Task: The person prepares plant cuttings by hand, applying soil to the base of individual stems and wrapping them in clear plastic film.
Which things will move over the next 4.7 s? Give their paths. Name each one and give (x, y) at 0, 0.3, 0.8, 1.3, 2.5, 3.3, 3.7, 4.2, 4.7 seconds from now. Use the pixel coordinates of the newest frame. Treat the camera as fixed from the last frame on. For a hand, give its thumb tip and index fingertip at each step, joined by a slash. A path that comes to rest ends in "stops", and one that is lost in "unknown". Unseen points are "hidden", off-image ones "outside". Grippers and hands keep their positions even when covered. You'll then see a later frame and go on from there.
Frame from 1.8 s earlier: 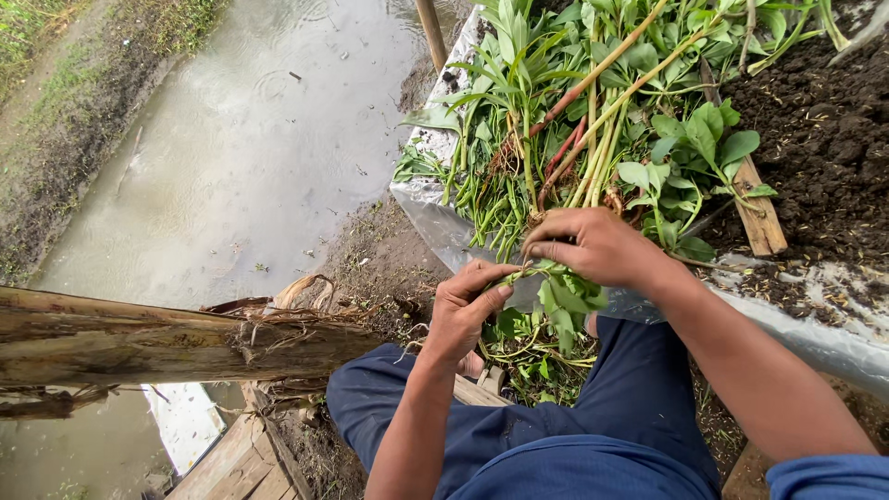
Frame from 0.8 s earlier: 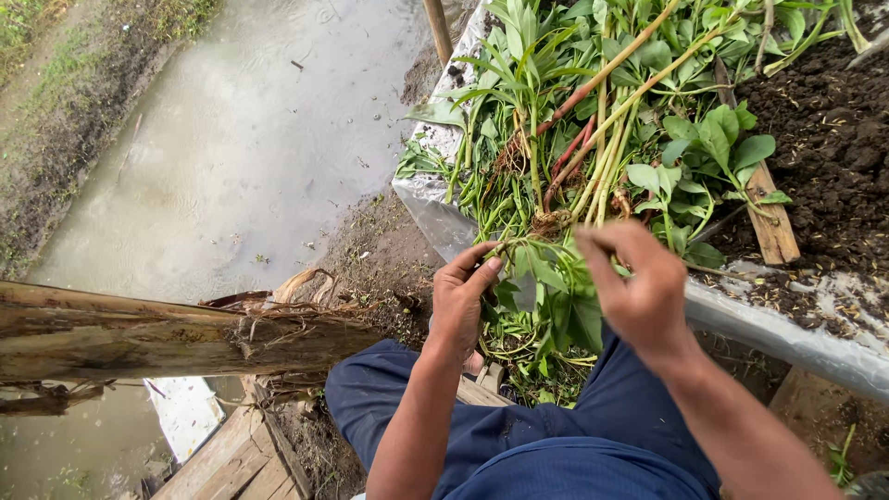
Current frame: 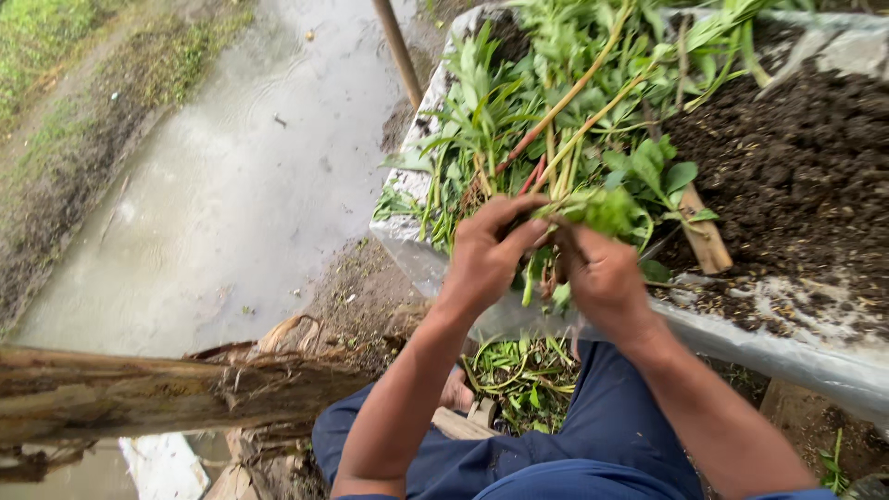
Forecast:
leafy green plant cutting with thick stem: (558, 214) (669, 172) (635, 212) (604, 207) (609, 207) (608, 213) stops
left hand: (552, 222)/(551, 195) (641, 167)/(651, 146) (596, 225)/(606, 211) (572, 212)/(587, 210) (593, 212)/(591, 215) (599, 217)/(595, 214) (598, 223)/(594, 217) (585, 211)/(585, 212) (585, 212)/(584, 210)
right hand: (552, 232)/(549, 258) (648, 211)/(641, 191) (628, 228)/(624, 237) (605, 209)/(607, 205) (606, 205)/(599, 203) (603, 201)/(595, 199) (599, 211)/(593, 204) stops

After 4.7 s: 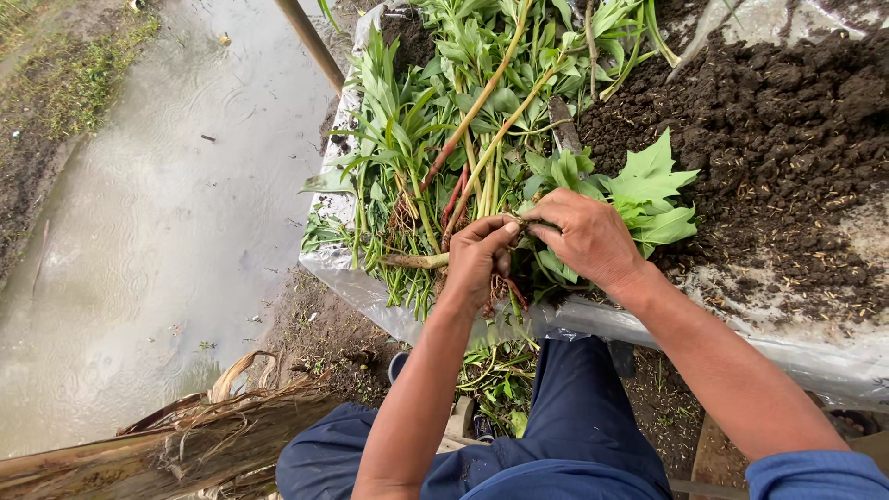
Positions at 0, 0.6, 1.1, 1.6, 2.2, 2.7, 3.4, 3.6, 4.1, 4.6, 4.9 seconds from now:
right hand: (529, 225)/(527, 217) (540, 231)/(506, 199) (535, 230)/(511, 221) (534, 222)/(512, 203) (534, 213)/(534, 212) (523, 211)/(515, 212) (529, 215)/(521, 212) (530, 210)/(519, 208) (534, 196)/(529, 198) (526, 217)/(515, 209) (525, 210)/(515, 209)

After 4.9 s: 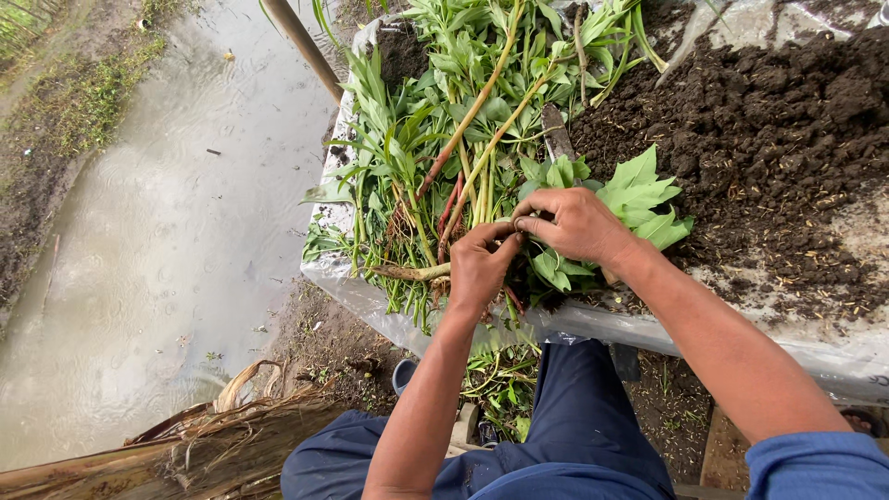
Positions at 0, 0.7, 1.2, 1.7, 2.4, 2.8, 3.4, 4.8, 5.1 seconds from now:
leafy green plant cutting with thick stem: (531, 236) (532, 236) (521, 231) (529, 233) (533, 239) (520, 233) (520, 233) (511, 204) (467, 177)
left hand: (517, 231)/(517, 223) (508, 233)/(506, 232) (496, 221)/(501, 226) (522, 228)/(516, 225) (517, 234)/(514, 230) (502, 229)/(507, 229) (508, 228)/(508, 228) (470, 215)/(474, 207) (412, 193)/(419, 175)
right hand: (518, 215)/(510, 215) (521, 213)/(514, 210) (512, 212)/(512, 213) (518, 210)/(511, 211) (519, 220)/(511, 214) (519, 231)/(525, 224) (513, 226)/(524, 226) (491, 280)/(493, 270) (497, 268)/(491, 249)

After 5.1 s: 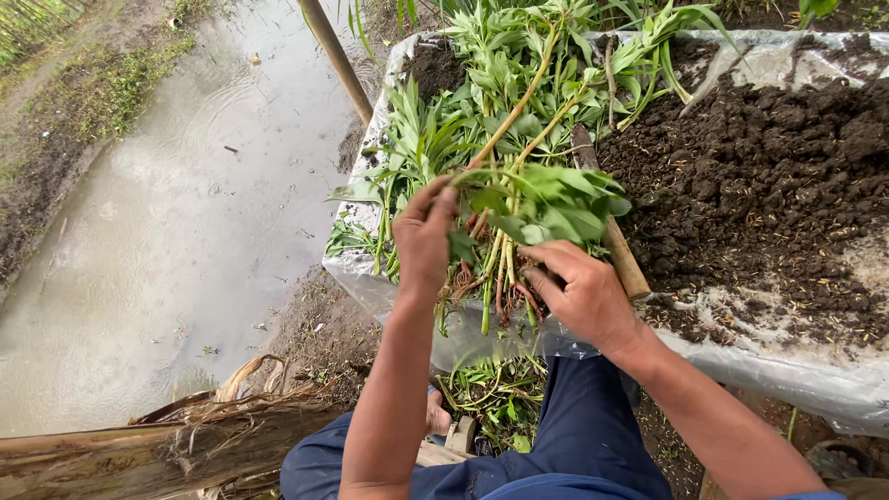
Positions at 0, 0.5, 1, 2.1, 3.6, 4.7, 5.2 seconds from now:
leafy green plant cutting with thick stem: (500, 183) (496, 195) (479, 175) (508, 264) (505, 263) (502, 265) (502, 274)
left hand: (447, 194)/(455, 178) (462, 216)/(467, 202) (458, 158)/(457, 152) (493, 280)/(501, 273) (488, 303)/(486, 279) (485, 288)/(483, 289) (495, 302)/(494, 309)
right hand: (524, 270)/(519, 252) (506, 262)/(517, 217) (462, 283)/(461, 255) (509, 297)/(509, 285) (587, 297)/(576, 290) (559, 354)/(554, 358) (529, 354)/(523, 335)

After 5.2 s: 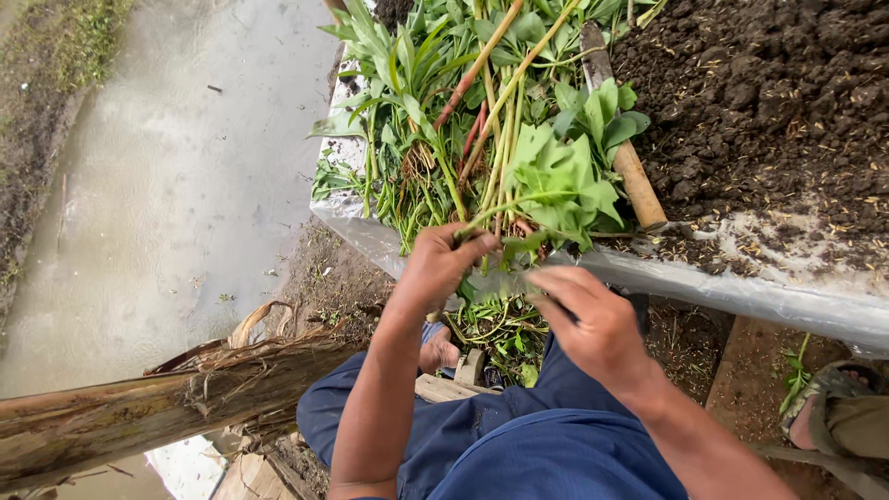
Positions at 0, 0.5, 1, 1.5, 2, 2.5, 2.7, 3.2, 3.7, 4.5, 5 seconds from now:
leafy green plant cutting with thick stem: (497, 212) (498, 230) (493, 210) (427, 160) (418, 166) (455, 191) (463, 196) (459, 195) (482, 216) (491, 221) (504, 258)
left hand: (490, 244)/(490, 251) (504, 264)/(500, 262) (464, 242)/(491, 249) (370, 196)/(390, 190) (370, 201)/(405, 203) (423, 217)/(434, 210) (433, 218)/(443, 211) (428, 214)/(435, 209) (456, 233)/(452, 216) (466, 230)/(463, 222) (488, 263)/(487, 251)
right hand: (527, 298)/(520, 279) (510, 275)/(513, 262) (541, 274)/(538, 266) (529, 288)/(520, 277) (495, 377)/(483, 367) (472, 257)/(460, 253) (474, 245)/(467, 239) (487, 274)/(478, 267) (477, 227)/(471, 230) (488, 259)/(484, 256) (496, 231)/(499, 232)

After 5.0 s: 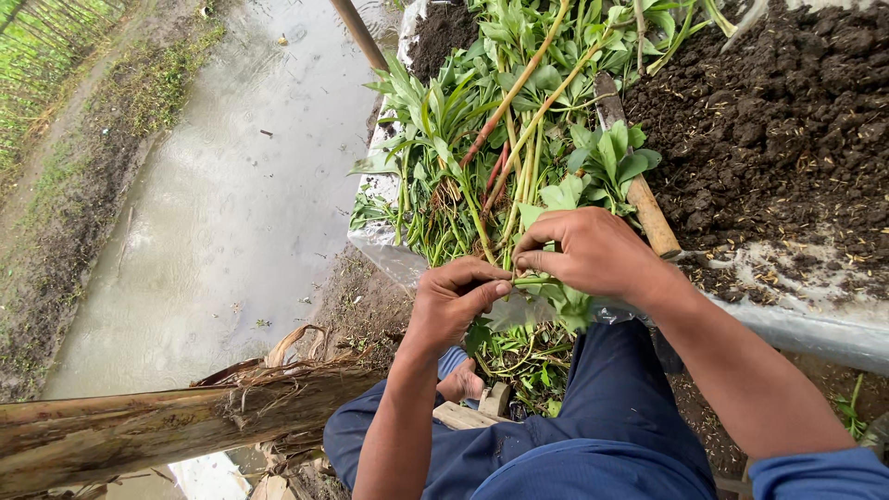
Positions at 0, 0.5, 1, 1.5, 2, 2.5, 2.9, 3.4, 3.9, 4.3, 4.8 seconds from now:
leafy green plant cutting with thick stem: (525, 281) (524, 278) (523, 257) (522, 254) (527, 274) (517, 261) (526, 257) (522, 260) (531, 281) (533, 278) (529, 252)
left hand: (510, 286)/(509, 274) (504, 279)/(504, 266) (494, 256)/(496, 251) (493, 255)/(494, 253) (504, 274)/(504, 265) (487, 262)/(491, 254) (498, 258)/(503, 252) (499, 264)/(497, 258) (511, 285)/(509, 271) (508, 276)/(506, 266) (506, 255)/(503, 249)
right hand: (518, 255)/(520, 257) (519, 267)/(517, 266) (519, 307)/(509, 294) (515, 298)/(509, 289) (516, 253)/(522, 249) (536, 274)/(532, 267) (506, 271)/(499, 271) (514, 295)/(515, 296) (513, 262)/(512, 259) (513, 263)/(513, 259) (522, 275)/(518, 245)

